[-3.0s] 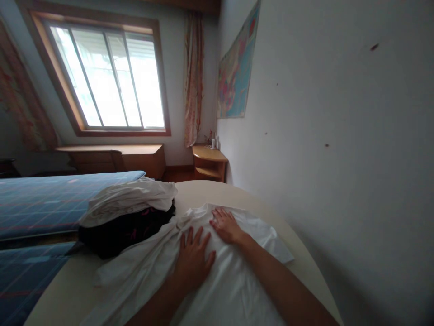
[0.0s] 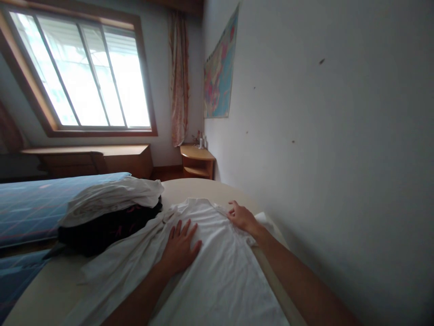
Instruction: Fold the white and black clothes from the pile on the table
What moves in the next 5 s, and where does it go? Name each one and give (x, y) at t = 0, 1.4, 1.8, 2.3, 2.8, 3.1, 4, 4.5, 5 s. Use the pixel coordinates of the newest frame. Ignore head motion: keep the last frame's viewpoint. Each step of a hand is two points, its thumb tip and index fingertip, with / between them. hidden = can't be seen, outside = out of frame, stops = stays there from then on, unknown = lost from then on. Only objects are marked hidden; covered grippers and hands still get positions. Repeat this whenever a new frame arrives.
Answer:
white T-shirt: (190, 270) (191, 269) (192, 269) (194, 270) (194, 268) (193, 269) (194, 262) stops
right hand: (230, 214)/(228, 207) (228, 214)/(232, 207) (233, 214)/(236, 205) (232, 214)/(235, 205) (231, 215)/(234, 205) (232, 216)/(236, 205) (245, 209)/(249, 204) (246, 211)/(245, 201) (232, 223)/(233, 212)

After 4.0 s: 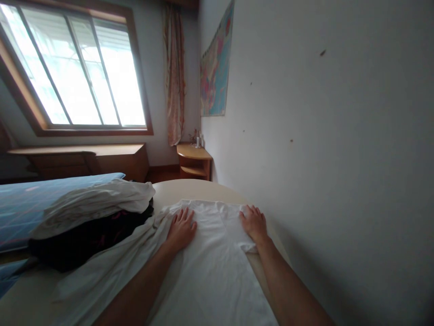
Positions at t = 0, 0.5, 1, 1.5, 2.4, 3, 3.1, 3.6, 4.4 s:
left hand: (194, 223)/(193, 212) (197, 227)/(200, 217) (197, 227)/(199, 215) (199, 224)/(203, 214) (192, 217)/(195, 210) (188, 218)/(191, 211) stops
right hand: (242, 212)/(246, 206) (243, 214)/(242, 203) (228, 227)/(228, 216) (229, 225)/(228, 223) (228, 223)/(224, 217) (231, 250)/(228, 233) (233, 253)/(229, 233) (220, 233)/(220, 220) (214, 275)/(211, 261)

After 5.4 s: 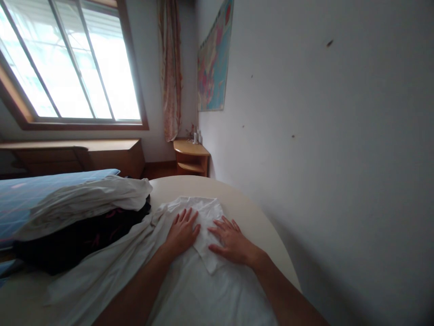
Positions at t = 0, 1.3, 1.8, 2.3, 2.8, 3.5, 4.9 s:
white T-shirt: (183, 268) (184, 267) (183, 271) (181, 278) (179, 280) (181, 277) (172, 281)
left hand: (197, 226)/(197, 213) (188, 208)/(186, 201) (190, 217)/(187, 208) (183, 219)/(186, 214) (182, 226)/(187, 216) (207, 235)/(209, 224) (202, 208)/(205, 200)
right hand: (208, 249)/(208, 228) (226, 234)/(235, 237) (229, 235)/(233, 234) (198, 299)/(194, 263) outside (238, 237)/(242, 241) (220, 273)/(214, 259)

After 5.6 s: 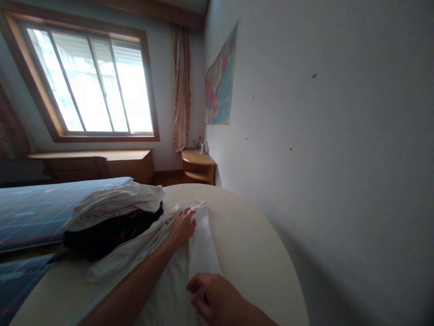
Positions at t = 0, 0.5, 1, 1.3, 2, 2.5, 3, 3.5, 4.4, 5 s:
white T-shirt: (175, 272) (179, 263) (182, 259) (180, 259) (178, 263) (182, 258) (181, 259) (182, 258) (178, 266) (186, 269)
left hand: (193, 220)/(196, 212) (202, 207)/(206, 206) (203, 202)/(207, 203) (204, 207)/(207, 206) (201, 204)/(203, 202) (202, 202)/(205, 203) (207, 202)/(205, 200) (208, 203)/(204, 200) (186, 227)/(192, 223) (201, 233)/(205, 224)
right hand: (197, 306)/(187, 292) (193, 306)/(186, 292) (194, 292)/(183, 282) (193, 308)/(186, 273) (212, 270)/(204, 271) (211, 272)/(205, 273) (209, 275)/(204, 274) (206, 279)/(203, 277) (198, 274)/(195, 273) (202, 245)/(206, 231)

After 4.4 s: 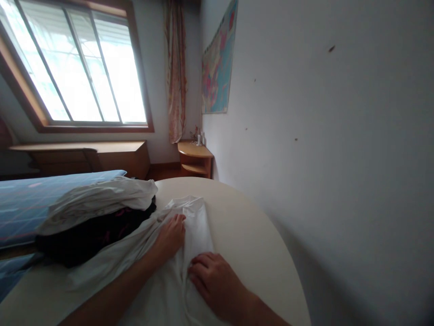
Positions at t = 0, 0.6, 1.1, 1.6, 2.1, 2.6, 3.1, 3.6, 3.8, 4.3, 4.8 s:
white T-shirt: (171, 268) (180, 269) (199, 251) (197, 248) (198, 249) (198, 259) (201, 270) (199, 279) (198, 278) (196, 264) (196, 256)
left hand: (181, 225)/(187, 220) (196, 231)/(201, 220) (211, 211)/(212, 206) (184, 201)/(181, 196) (196, 218)/(191, 208) (199, 225)/(202, 214) (220, 237)/(226, 234) (217, 237)/(217, 232) (217, 238)/(220, 226) (215, 214)/(216, 209) (212, 204)/(215, 207)
right hand: (193, 277)/(189, 275) (197, 245)/(202, 228) (215, 224)/(218, 212) unknown

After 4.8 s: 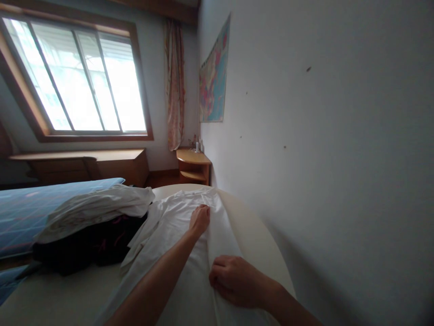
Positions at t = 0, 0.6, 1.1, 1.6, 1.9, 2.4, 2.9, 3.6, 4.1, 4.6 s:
white T-shirt: (191, 263) (189, 262) (188, 259) (186, 270) (189, 273) (188, 274) (188, 273) (194, 272) (194, 259) (191, 252)
left hand: (208, 210)/(211, 214) (211, 211)/(208, 206) (206, 212)/(208, 204) (199, 245)/(205, 229) (193, 263)/(196, 243) outside outside outside/(250, 312) (223, 322)/(234, 289) (224, 306)/(234, 290)
right hand: (219, 286)/(214, 289) (208, 279)/(202, 278) (213, 298)/(198, 271) (211, 300)/(206, 259) (212, 275)/(211, 250) (220, 272)/(214, 254) (218, 265)/(215, 252) (233, 264)/(229, 252) (211, 215)/(210, 208) (204, 205)/(209, 195)

